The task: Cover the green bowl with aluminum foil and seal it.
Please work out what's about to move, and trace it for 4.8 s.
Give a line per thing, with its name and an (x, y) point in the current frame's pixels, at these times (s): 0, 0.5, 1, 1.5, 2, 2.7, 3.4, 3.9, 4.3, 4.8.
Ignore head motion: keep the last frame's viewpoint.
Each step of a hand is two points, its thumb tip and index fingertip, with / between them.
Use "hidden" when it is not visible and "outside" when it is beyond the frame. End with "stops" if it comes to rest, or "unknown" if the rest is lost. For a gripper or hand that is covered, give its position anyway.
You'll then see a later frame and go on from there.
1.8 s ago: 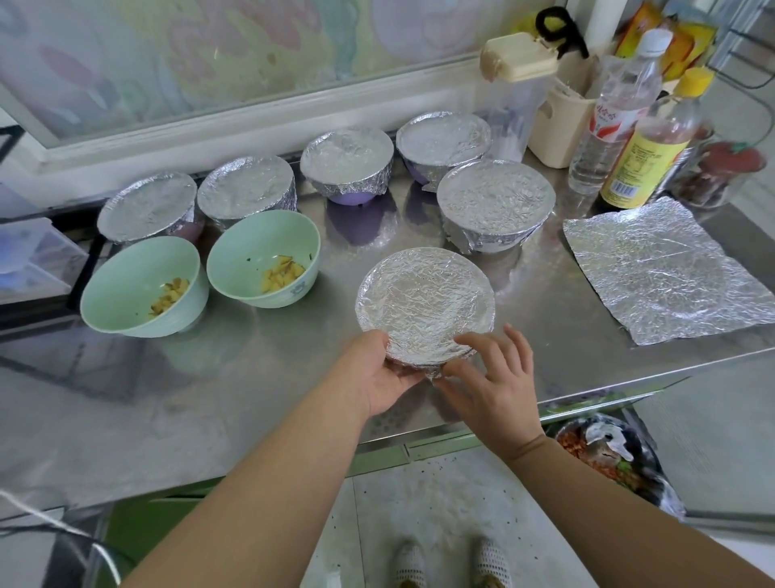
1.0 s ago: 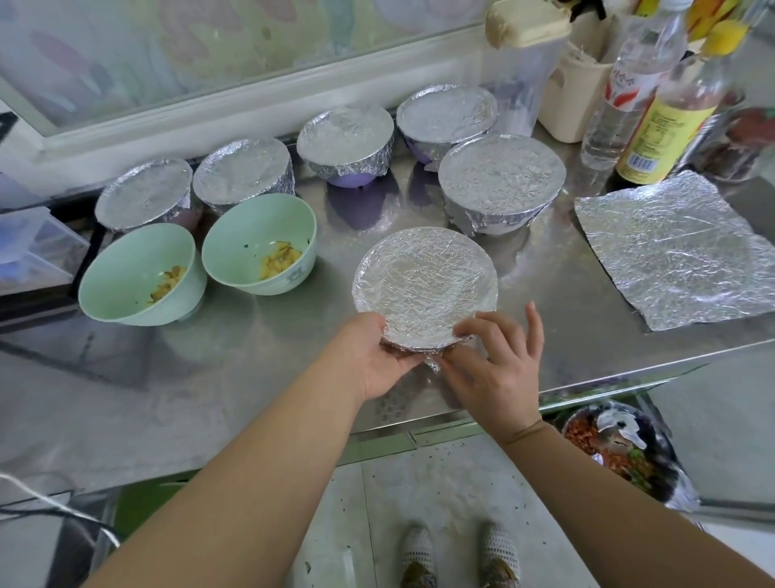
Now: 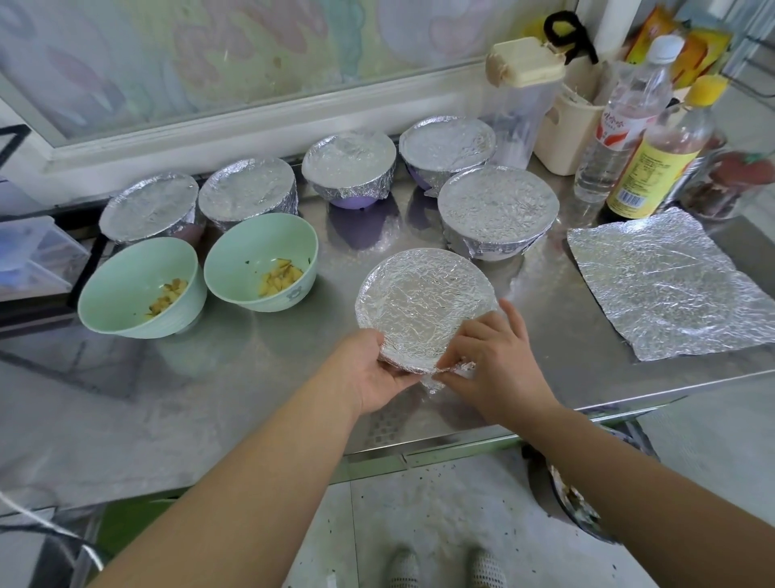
left hand: (392, 348)/(411, 337) (394, 336)/(405, 325) (373, 321)/(398, 293) (342, 313)/(350, 309) (361, 306)/(374, 298) (398, 379)/(382, 368) (387, 379)/(375, 366) (382, 362)/(373, 361) (397, 378)/(395, 371) (396, 362)/(387, 368)
right hand: (433, 379)/(445, 365) (413, 279)/(430, 242) (420, 284)/(438, 245) (436, 267)/(451, 254) (461, 268)/(452, 285) (456, 273)/(449, 256) (457, 276)/(450, 257) (458, 279)/(450, 260) stops

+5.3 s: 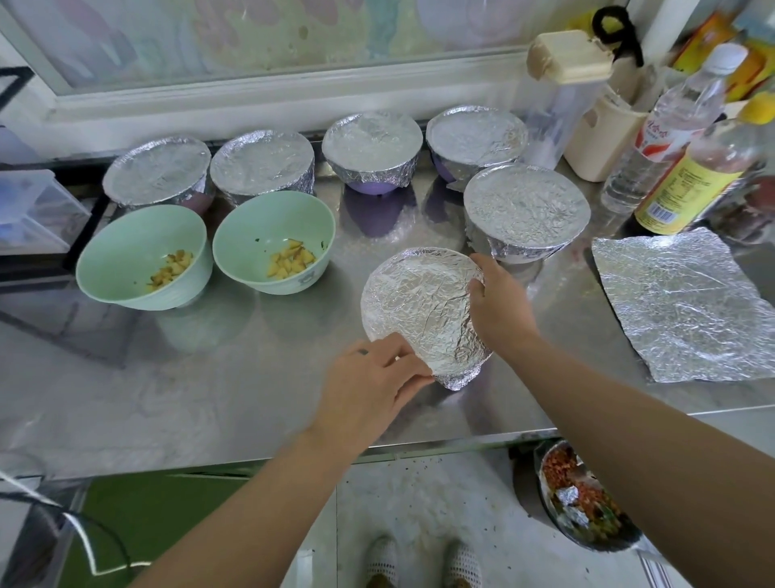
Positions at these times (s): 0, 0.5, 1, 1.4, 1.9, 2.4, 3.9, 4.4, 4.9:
left hand: (432, 371)/(421, 370) (419, 362)/(407, 367) (433, 390)/(408, 376) (429, 384)/(412, 376) (414, 384)/(415, 379) (417, 376)/(413, 383) (371, 326)/(378, 361) (376, 330)/(384, 350) (383, 337)/(397, 332)
right hand: (477, 284)/(472, 260) (482, 287)/(478, 261) (392, 322)/(440, 239) (371, 337)/(427, 243) (372, 339)/(426, 245) (372, 338)/(427, 244) (395, 300)/(458, 237) (381, 302)/(434, 239) (386, 301)/(440, 247)

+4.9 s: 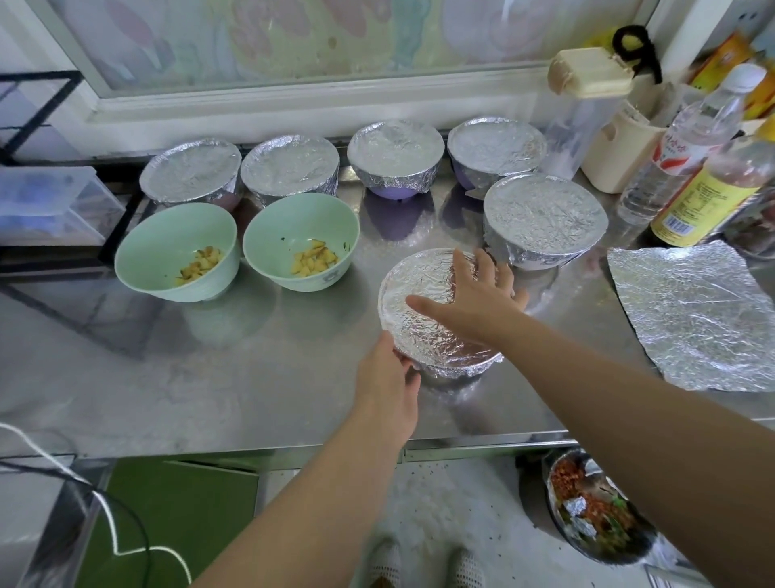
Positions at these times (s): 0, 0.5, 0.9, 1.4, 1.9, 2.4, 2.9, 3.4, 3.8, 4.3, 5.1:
foil-covered bowl: (443, 313) (441, 311) (443, 311) (443, 310) (448, 307) (445, 308) (450, 309) (454, 310) (453, 310) (452, 308) (432, 297)
left hand: (404, 334)/(417, 331) (393, 316)/(409, 310) (378, 320)/(391, 311) (380, 305)/(396, 291) (391, 314)/(378, 299) (367, 298)/(390, 278) (385, 313)/(383, 300) (371, 300)/(399, 284) (429, 378)/(418, 370) (448, 375)/(446, 377) (383, 306)/(379, 283)
right hand: (407, 300)/(460, 251) (413, 288)/(459, 255) (439, 272)/(481, 236) (443, 272)/(470, 247) (438, 270)/(461, 243) (447, 277)/(478, 254) (453, 257)/(465, 242) (470, 264)/(488, 254) (443, 275)/(467, 240) (439, 282)/(467, 244) (483, 261)/(474, 260)

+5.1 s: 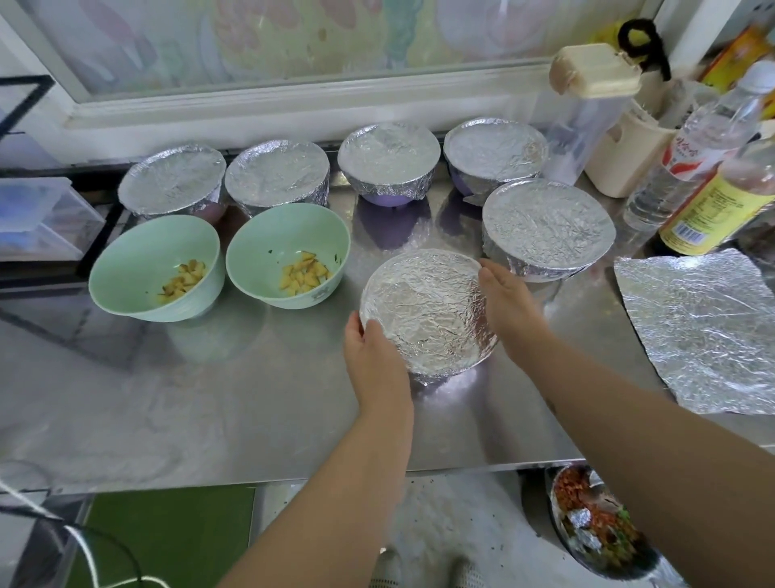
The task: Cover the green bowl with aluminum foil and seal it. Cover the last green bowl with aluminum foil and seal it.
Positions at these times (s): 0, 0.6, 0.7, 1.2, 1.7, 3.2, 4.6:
foil-covered bowl: (429, 314) (428, 321) (429, 322) (428, 322) (421, 324) (419, 319) (415, 230)
left hand: (376, 326)/(371, 300) (363, 340)/(360, 322) (357, 335)/(342, 317) (360, 311)/(358, 285) (427, 317)/(408, 274) (410, 384)/(365, 301) (392, 278)/(389, 264)
right hand: (483, 275)/(473, 272) (479, 264)/(462, 280) (501, 256)/(481, 270) (495, 325)/(487, 309) (477, 321)/(487, 306) (482, 311)/(463, 300) (454, 249)/(458, 242)

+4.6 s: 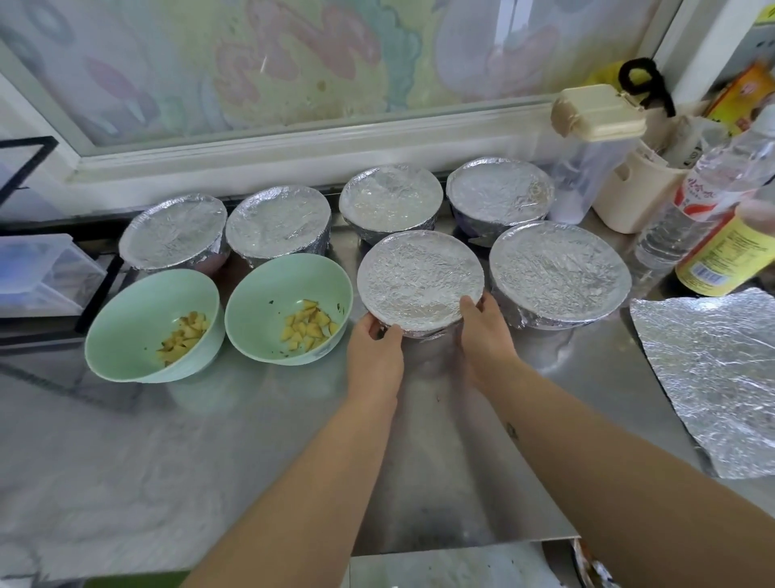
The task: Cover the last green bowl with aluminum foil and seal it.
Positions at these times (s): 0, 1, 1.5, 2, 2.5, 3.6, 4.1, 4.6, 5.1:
aluminum foil sheet: (714, 373) (762, 382) outside outside (229, 230) (293, 302) (286, 344) (313, 392) (305, 411)
left hand: (398, 330)/(394, 314) (651, 427)/(654, 421) (676, 404)/(679, 404) (578, 167)/(619, 265) (220, 272)/(235, 277) (238, 335)/(242, 298) (239, 374)/(244, 355) (253, 415)/(253, 398) (247, 377)/(254, 354)
right hand: (461, 297)/(465, 287) (705, 467)/(716, 428) outside (603, 299)/(580, 306) (269, 272)/(281, 272) (337, 280)/(348, 255) (322, 298)/(343, 269) (388, 358)/(390, 342) (355, 340)/(347, 331)

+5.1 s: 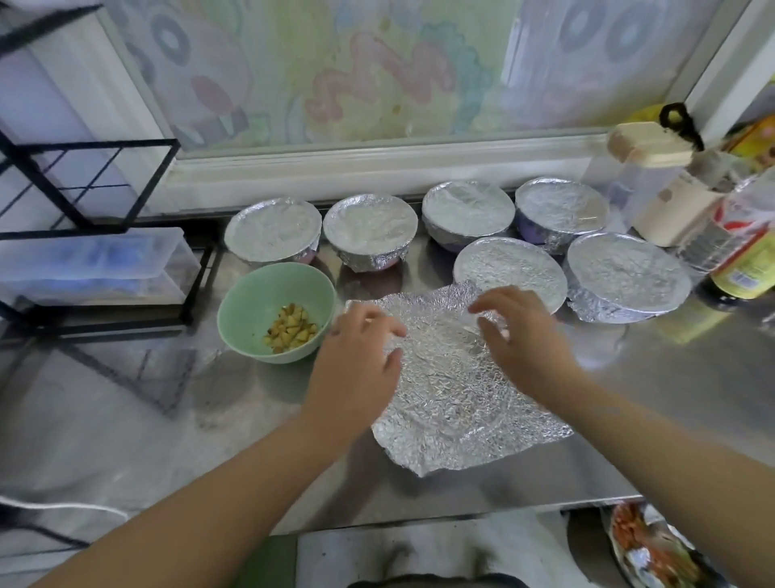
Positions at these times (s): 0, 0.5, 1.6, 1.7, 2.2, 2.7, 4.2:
aluminum foil sheet: (454, 378) (436, 384) (433, 400) (434, 400) (435, 402) (434, 406) (435, 410)
left hand: (399, 349)/(402, 331) (445, 369)/(412, 323) (371, 363)/(386, 346) (370, 360)/(390, 349) (421, 352)/(425, 319) (407, 336)/(410, 317) (438, 478)/(422, 350)
right hand: (481, 322)/(470, 315) (452, 355)/(453, 317) (469, 344)/(474, 367) (470, 343)/(469, 365) (425, 347)/(415, 333) (423, 346)/(422, 326) (431, 471)/(424, 347)

